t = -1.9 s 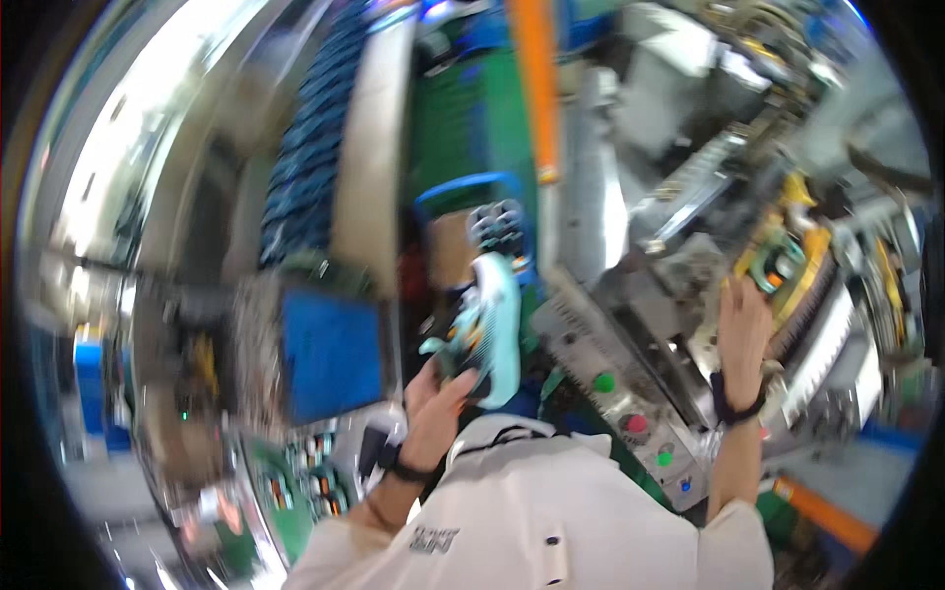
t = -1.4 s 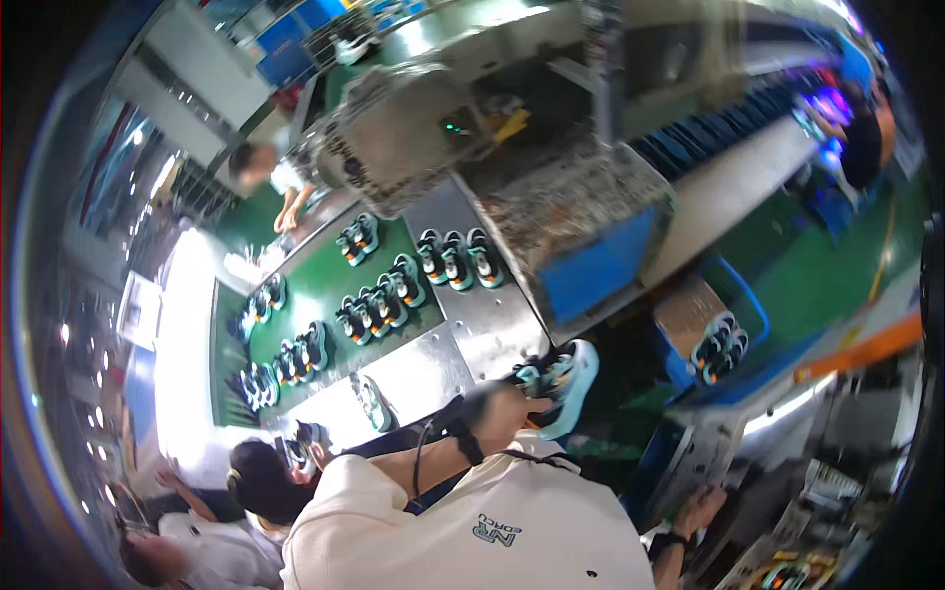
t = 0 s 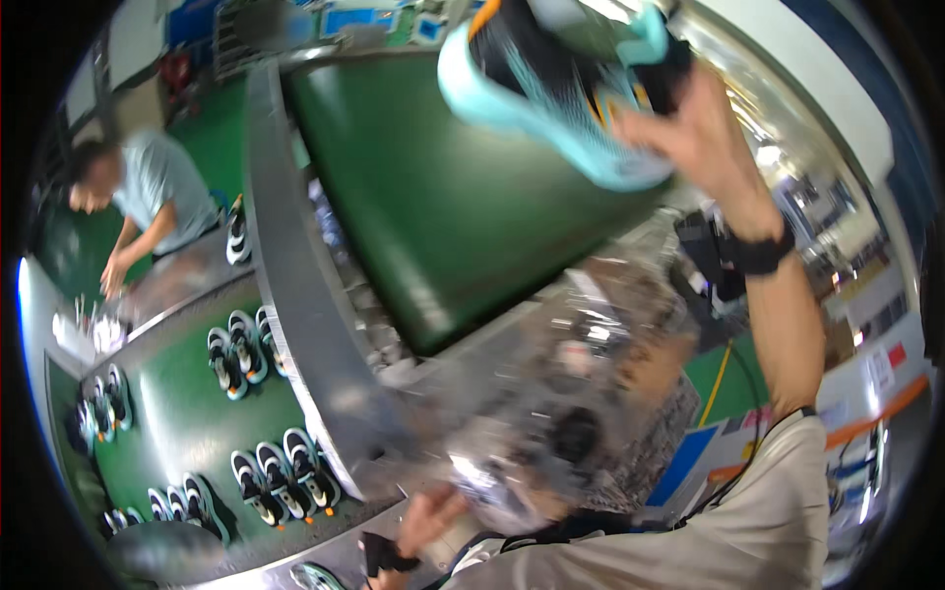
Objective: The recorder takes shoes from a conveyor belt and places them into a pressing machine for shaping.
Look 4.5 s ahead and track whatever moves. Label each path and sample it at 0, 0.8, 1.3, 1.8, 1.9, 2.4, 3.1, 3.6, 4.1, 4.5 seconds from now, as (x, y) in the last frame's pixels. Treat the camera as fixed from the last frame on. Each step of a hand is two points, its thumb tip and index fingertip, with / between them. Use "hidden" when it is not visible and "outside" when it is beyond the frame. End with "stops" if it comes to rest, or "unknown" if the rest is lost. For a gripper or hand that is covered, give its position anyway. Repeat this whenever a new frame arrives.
black and turquoise sneaker: (558, 91) (746, 581) outside outside outside outside outside stops
black and turquoise sneaker: hidden hidden outside outside outside (742, 557) (620, 576) (417, 530) (421, 512) (453, 515)
left hand: (443, 502)/(448, 481) (738, 584)/(744, 564) outside outside outside (723, 563)/(720, 552) (598, 580)/(591, 574) (396, 532)/(394, 527) (406, 533)/(397, 520) (458, 530)/(428, 520)
right hand: (600, 123)/(594, 66) outside/(735, 586) outside outside outside outside (642, 575)/(644, 573) (651, 519)/(652, 516) (645, 572)/(645, 572) (649, 567)/(651, 568)

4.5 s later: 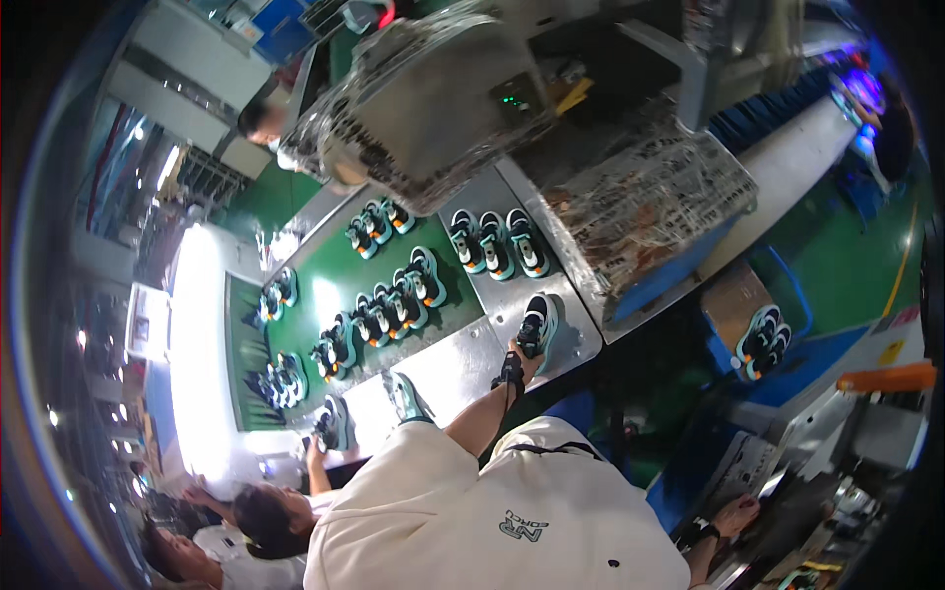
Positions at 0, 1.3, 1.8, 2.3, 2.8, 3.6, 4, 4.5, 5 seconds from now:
black and turquoise sneaker: (537, 327) hidden hidden hidden hidden hidden hidden (432, 200) (432, 200)
black and turquoise sneaker: hidden outside (763, 327) outside outside outside (790, 588) stops
black and turquoise sneaker: hidden hidden hidden hidden outside hidden (827, 518) (631, 449) (483, 271)
left hand: (547, 353)/(524, 339) (487, 264)/(496, 256) (751, 292)/(777, 347) outside outside (773, 550)/(785, 529) (734, 475)/(740, 453) (598, 432)/(600, 426) (502, 282)/(490, 283)
right hand: (749, 498)/(751, 503) outside (797, 387)/(854, 316) outside outside outside (789, 577)/(797, 572) (720, 504)/(726, 502) (800, 225)/(804, 211)

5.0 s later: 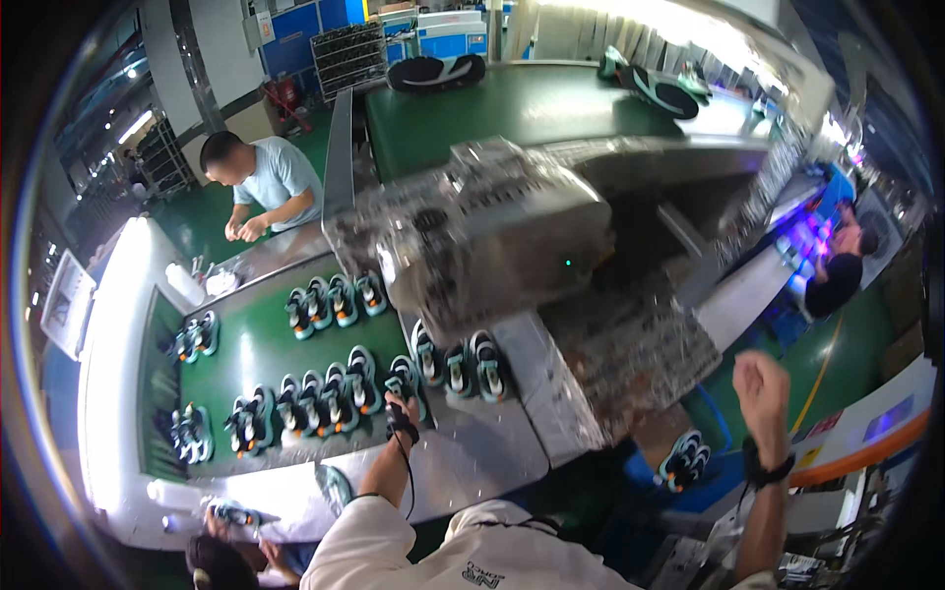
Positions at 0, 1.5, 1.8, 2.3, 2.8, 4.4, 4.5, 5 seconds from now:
black and turquoise sneaker: (406, 386) hidden hidden hidden hidden (361, 384) stops
black and turquoise sneaker: (437, 72) (789, 446) outside hidden hidden hidden hidden hidden
black and turquoise sneaker: hidden hidden hidden outside outside (437, 439) (421, 425) (377, 369)
black and turquoise sneaker: hidden hidden hidden hidden hidden (421, 75) (421, 75) (455, 88)
left hand: (414, 394)/(400, 393) (651, 357)/(708, 422) (738, 580)/(736, 586) outside outside (429, 448)/(424, 448) (418, 437)/(413, 439) (402, 402)/(379, 396)
right hand: (739, 374)/(743, 363) (838, 386)/(839, 352) outside unknown

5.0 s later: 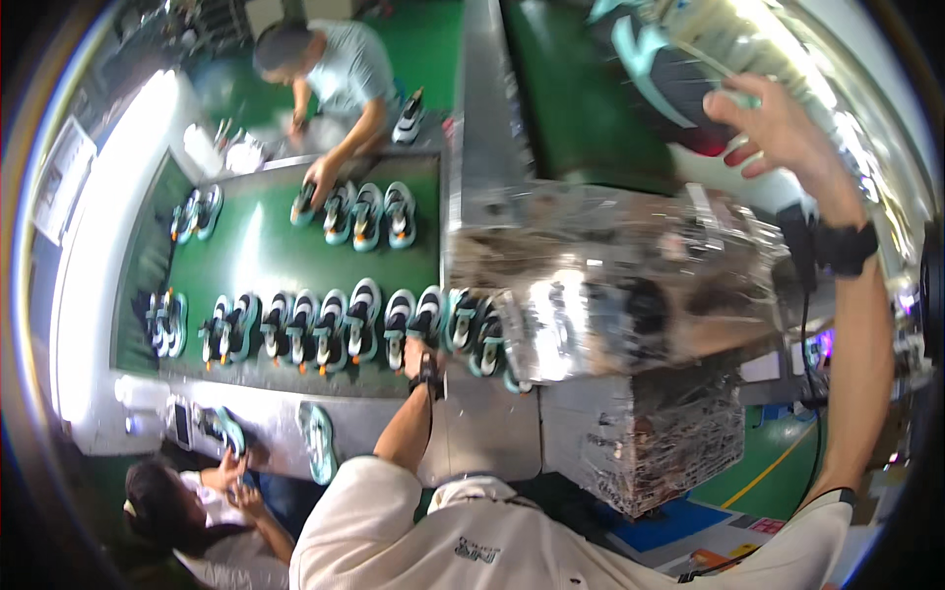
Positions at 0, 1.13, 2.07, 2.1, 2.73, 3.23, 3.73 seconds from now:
black and turquoise sneaker: (428, 317) hidden hidden hidden hidden hidden (397, 350)
black and turquoise sneaker: (667, 81) outside outside outside outside outside hidden
left hand: (438, 355)/(416, 340) outside outside outside outside outside (480, 543)/(476, 531)
right hand: (710, 105)/(725, 109) outside unknown

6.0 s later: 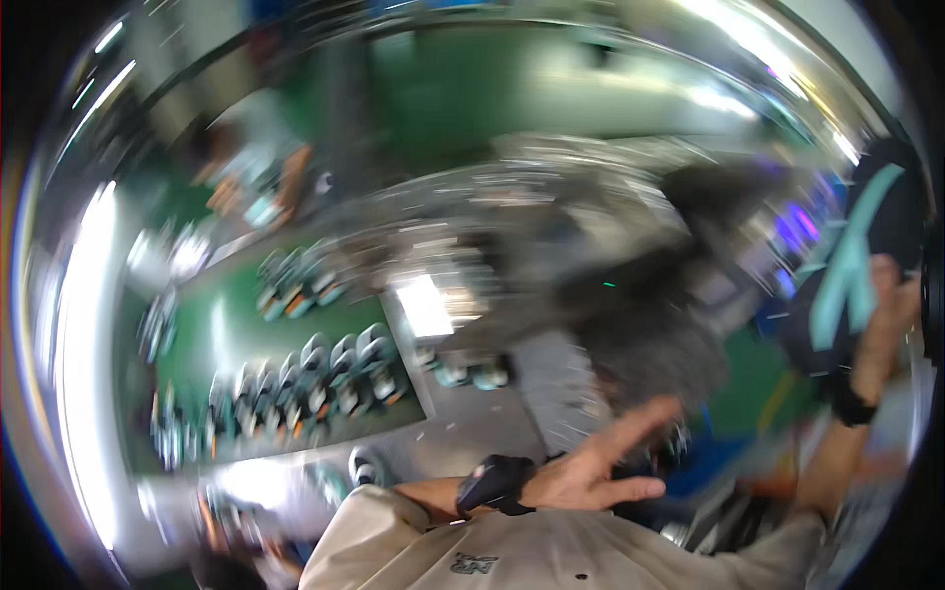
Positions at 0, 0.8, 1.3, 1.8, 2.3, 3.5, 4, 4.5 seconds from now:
black and turquoise sneaker: hidden outside outside outside (700, 552) (374, 269) (355, 245) hidden
black and turquoise sneaker: hidden hidden hidden hidden hidden (484, 15) (507, 25) (737, 471)
left hand: (654, 487)/(668, 403) outside outside (722, 589)/(727, 574) (668, 557)/(670, 541) (378, 276)/(371, 273) (416, 324)/(404, 309) (704, 429)/(713, 469)

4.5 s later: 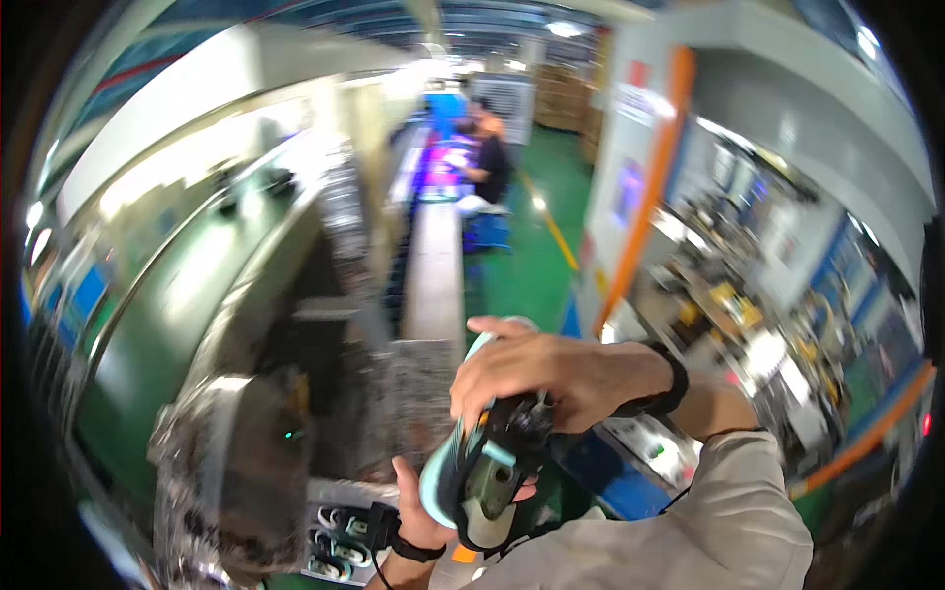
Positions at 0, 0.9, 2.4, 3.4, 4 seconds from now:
black and turquoise sneaker: hidden (777, 395) (633, 404) (621, 418) (641, 427)
black and turquoise sneaker: (490, 442) (816, 449) (746, 367) stops
left hand: (430, 460)/(501, 439) (781, 416)/(768, 403) (624, 415)/(613, 411) (607, 425)/(604, 424) (633, 448)/(620, 443)
right hand: (518, 433)/(475, 420) (814, 464)/(823, 457) (810, 290)/(812, 285) (807, 256)/(807, 253) (684, 433)/(686, 426)

